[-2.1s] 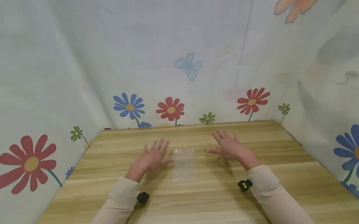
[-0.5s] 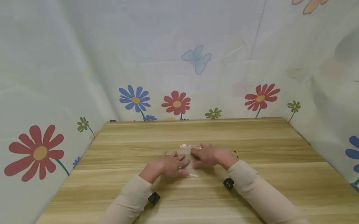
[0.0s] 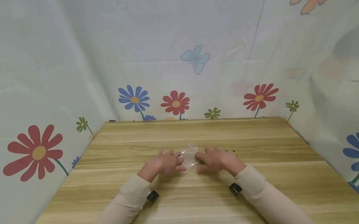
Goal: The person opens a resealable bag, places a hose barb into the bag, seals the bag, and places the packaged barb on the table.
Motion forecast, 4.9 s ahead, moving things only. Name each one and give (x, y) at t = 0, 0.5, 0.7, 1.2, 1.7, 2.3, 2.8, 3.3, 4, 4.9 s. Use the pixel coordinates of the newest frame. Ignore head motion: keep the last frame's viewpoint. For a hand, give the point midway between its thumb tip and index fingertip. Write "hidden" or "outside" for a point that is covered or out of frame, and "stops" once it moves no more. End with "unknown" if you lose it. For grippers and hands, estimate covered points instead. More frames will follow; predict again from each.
left hand: (182, 162) (177, 161) (176, 160) (177, 154) (175, 157) (176, 160) (177, 160) (180, 161) (185, 154) (186, 154)
right hand: (193, 164) (192, 170) (194, 173) (194, 158) (202, 152) (198, 155) (198, 159) (199, 156) (194, 154) (194, 154)

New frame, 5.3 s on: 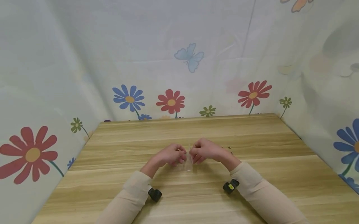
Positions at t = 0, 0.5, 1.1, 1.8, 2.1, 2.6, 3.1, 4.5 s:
right hand: (188, 153) (187, 154) (187, 157) (185, 158) (186, 158) (187, 156) (187, 155) (195, 148)

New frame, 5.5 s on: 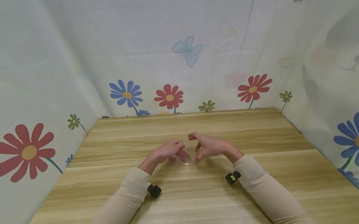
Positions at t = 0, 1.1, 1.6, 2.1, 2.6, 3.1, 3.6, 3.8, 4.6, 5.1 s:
left hand: (180, 148) (182, 145) (185, 147) (187, 148) (188, 148) (188, 151) stops
right hand: (187, 148) (183, 147) (184, 146) (184, 144) (185, 146) (186, 145) (186, 144) (192, 143) (219, 140) (224, 139)

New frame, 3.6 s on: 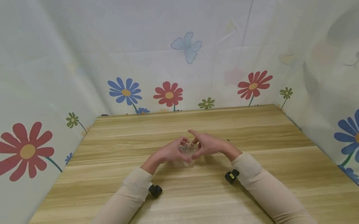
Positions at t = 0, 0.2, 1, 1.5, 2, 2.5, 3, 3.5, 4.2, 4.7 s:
small dark hose barb: (228, 140) (228, 140) (228, 140) (228, 140) (228, 139) (228, 139) (226, 137) (216, 134) (198, 141) (194, 144)
right hand: (186, 142) (191, 141) (219, 137) (224, 137) (223, 139) (223, 139) (221, 136) (211, 134) (195, 141) (190, 143)

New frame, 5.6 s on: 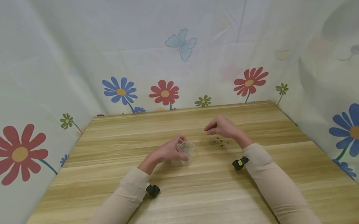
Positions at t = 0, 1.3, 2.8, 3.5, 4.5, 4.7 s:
small dark hose barb: (218, 138) (217, 138) (212, 134) (200, 135) (186, 145) (186, 145)
right hand: (201, 131) (213, 136) (208, 134) (196, 135) (184, 145) (184, 145)

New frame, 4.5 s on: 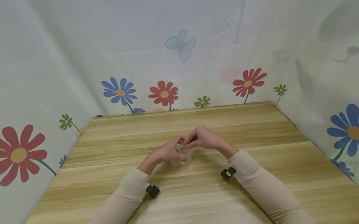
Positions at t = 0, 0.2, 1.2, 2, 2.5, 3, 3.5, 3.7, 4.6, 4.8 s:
small dark hose barb: (227, 143) (227, 143) (227, 143) (227, 143) (226, 143) (225, 143) (225, 143) (224, 142) (219, 135) (216, 135)
right hand: (183, 145) (183, 146) (206, 135) (223, 139) (222, 141) (221, 142) (221, 141) (220, 141) (215, 135) (212, 136)

